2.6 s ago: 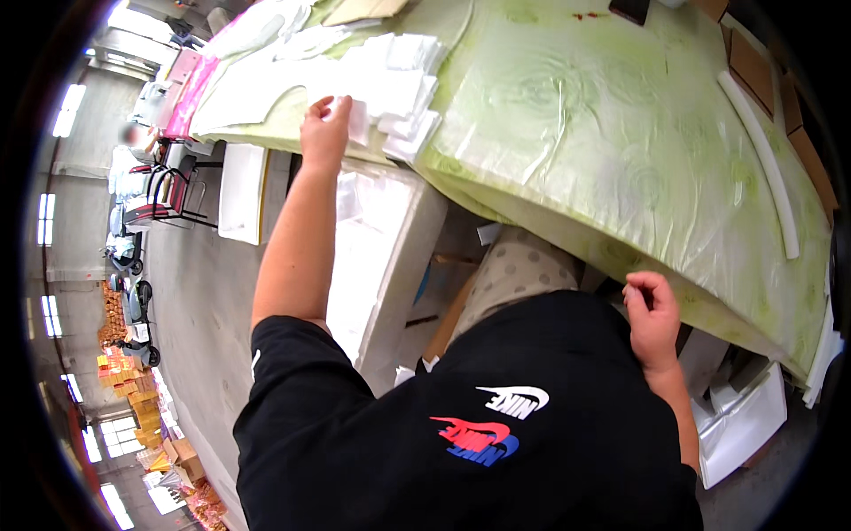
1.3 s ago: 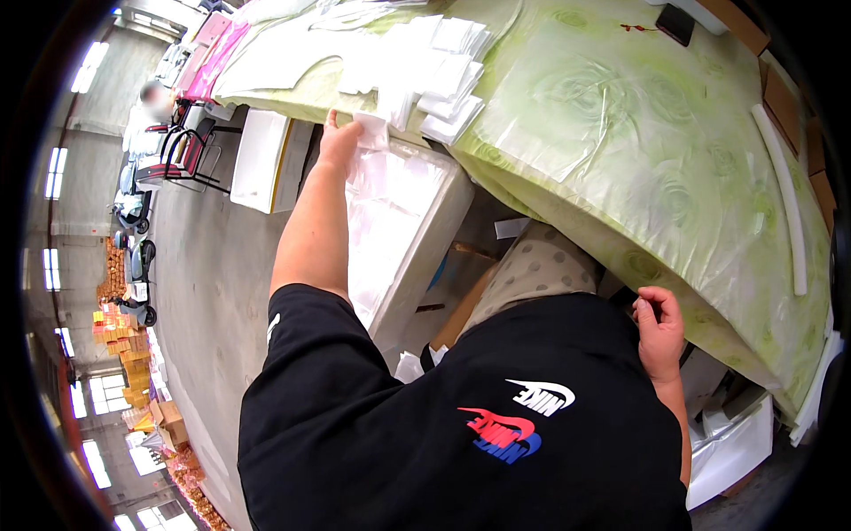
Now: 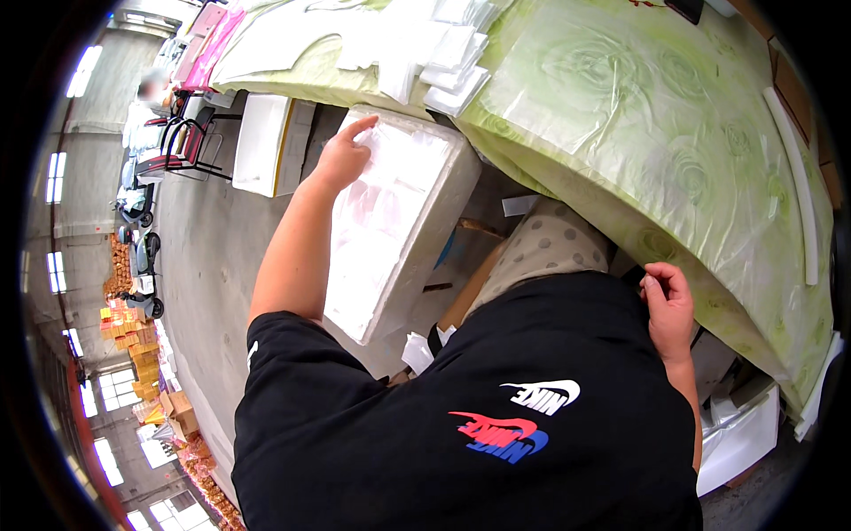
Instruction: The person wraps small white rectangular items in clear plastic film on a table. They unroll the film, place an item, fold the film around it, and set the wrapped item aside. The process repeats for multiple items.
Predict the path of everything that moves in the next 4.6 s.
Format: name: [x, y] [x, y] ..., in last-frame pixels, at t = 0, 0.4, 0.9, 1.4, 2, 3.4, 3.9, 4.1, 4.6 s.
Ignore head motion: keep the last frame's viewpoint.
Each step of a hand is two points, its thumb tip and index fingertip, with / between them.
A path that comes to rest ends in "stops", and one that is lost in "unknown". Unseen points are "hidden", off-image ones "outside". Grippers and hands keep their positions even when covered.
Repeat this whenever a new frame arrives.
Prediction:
white foam tube: [800, 181] [800, 181] [800, 181] [800, 181] [800, 181] [800, 181] [815, 230] [804, 248] [743, 239]
small folded white plastic packet: [380, 146] [413, 154] [415, 153] [415, 153] hidden hidden hidden hidden hidden
small folded white plastic packet: [396, 80] [396, 80] [396, 80] [399, 76] [369, 157] hidden hidden hidden hidden
left hand: [360, 154]/[370, 124] [403, 158]/[403, 126] [376, 161]/[390, 140] [426, 96]/[373, 63] [374, 167]/[349, 132] [599, 171]/[622, 141] unknown
right hand: [646, 279]/[646, 267] [646, 279]/[645, 268] [645, 280]/[644, 269] [647, 280]/[647, 269] [651, 278]/[650, 267] [792, 269]/[810, 247] [790, 296]/[803, 279] [761, 336]/[780, 313] [759, 335]/[789, 336]

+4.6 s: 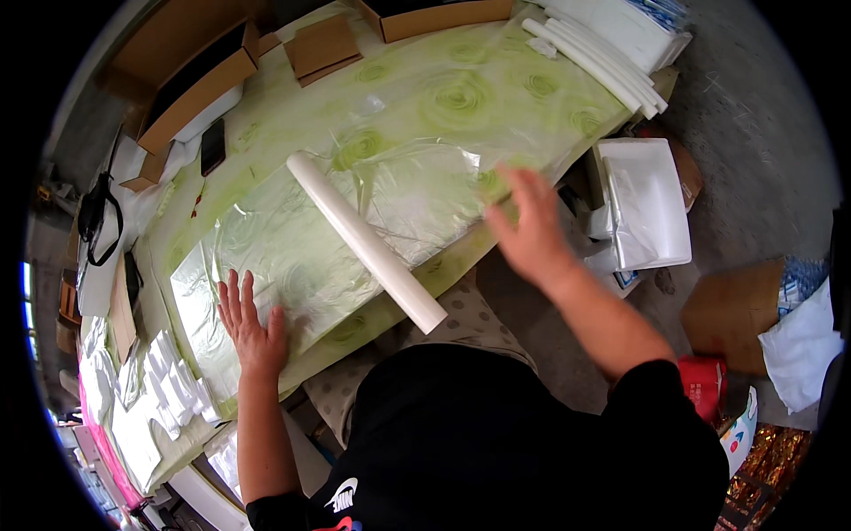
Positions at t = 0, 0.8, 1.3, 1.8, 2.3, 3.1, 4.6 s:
white foam tube: [364, 242] [364, 242] [364, 237] [363, 240] [334, 270] [299, 294] [266, 303]
clear plastic film sheet: [339, 246] [293, 256] [298, 256] [302, 270] [278, 283] [274, 281] [271, 257]
left hand: [278, 305]/[249, 273] [238, 266]/[238, 248] [266, 242]/[244, 226] [349, 248]/[331, 214] [324, 253]/[316, 237] [278, 317]/[249, 306] [259, 303]/[232, 271]
right hand: [489, 212]/[505, 164] [381, 280]/[368, 251] [416, 312]/[408, 292] [410, 339]/[390, 315] [402, 313]/[387, 288] [287, 297]/[253, 265] [375, 366]/[361, 366]

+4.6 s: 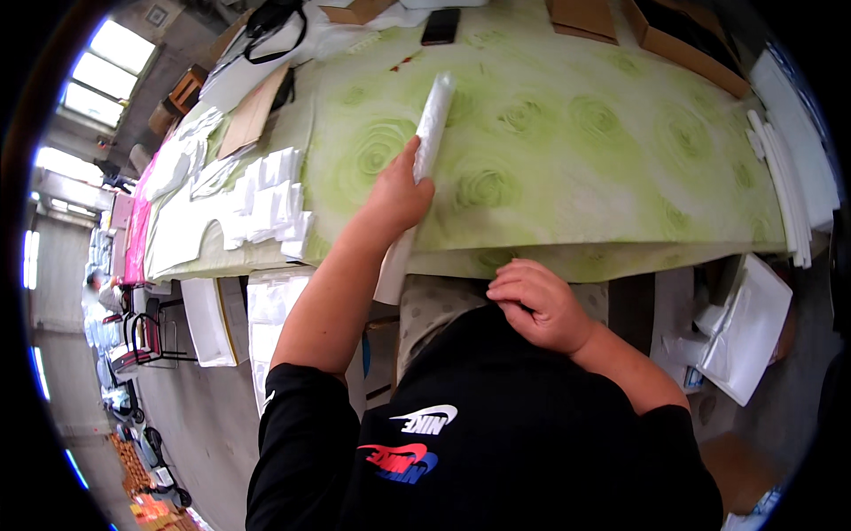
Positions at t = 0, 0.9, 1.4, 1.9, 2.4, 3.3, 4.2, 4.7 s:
white foam tube: [416, 186] [502, 184] [495, 170] [528, 199] [545, 210] [591, 291] [651, 302] [582, 157]
clear plastic film sheet: [425, 153] [492, 151] [482, 137] [521, 185] [529, 196] [528, 192] [544, 188] [540, 206]
left hand: [420, 180]/[409, 137] [474, 175]/[451, 143] [519, 201]/[467, 161] [495, 120]/[478, 99] [482, 110]/[476, 113] [490, 104]/[483, 82] [536, 251]/[579, 221] [522, 258]/[569, 249]
right hand: [504, 304]/[497, 296] [506, 294]/[544, 213] [510, 293]/[529, 217] [543, 308]/[562, 239] [570, 320]/[584, 249] [632, 422]/[644, 383] [660, 404]/[675, 364] [638, 210]/[642, 179]

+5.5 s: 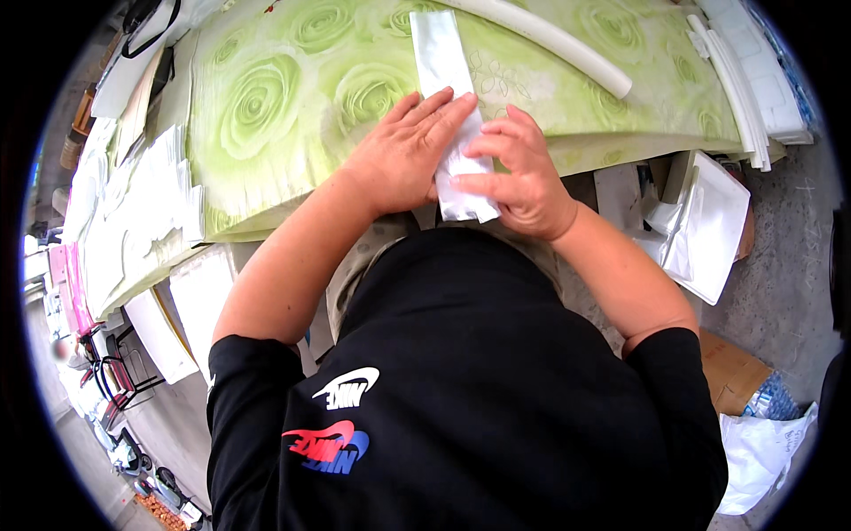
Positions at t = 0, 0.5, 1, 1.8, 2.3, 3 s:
clear plastic film sheet: [453, 117] [450, 113] [454, 66] [447, 69] [446, 133] [442, 99]
left hand: [442, 169]/[472, 98] [436, 161]/[454, 116] [437, 111]/[429, 78] [468, 138]/[456, 73] [419, 169]/[436, 124] [410, 125]/[405, 119]
right hand: [484, 187]/[456, 183] [486, 169]/[471, 152] [467, 90]/[470, 96] [469, 114]/[475, 87] [472, 191]/[471, 162] [461, 120]/[471, 115]

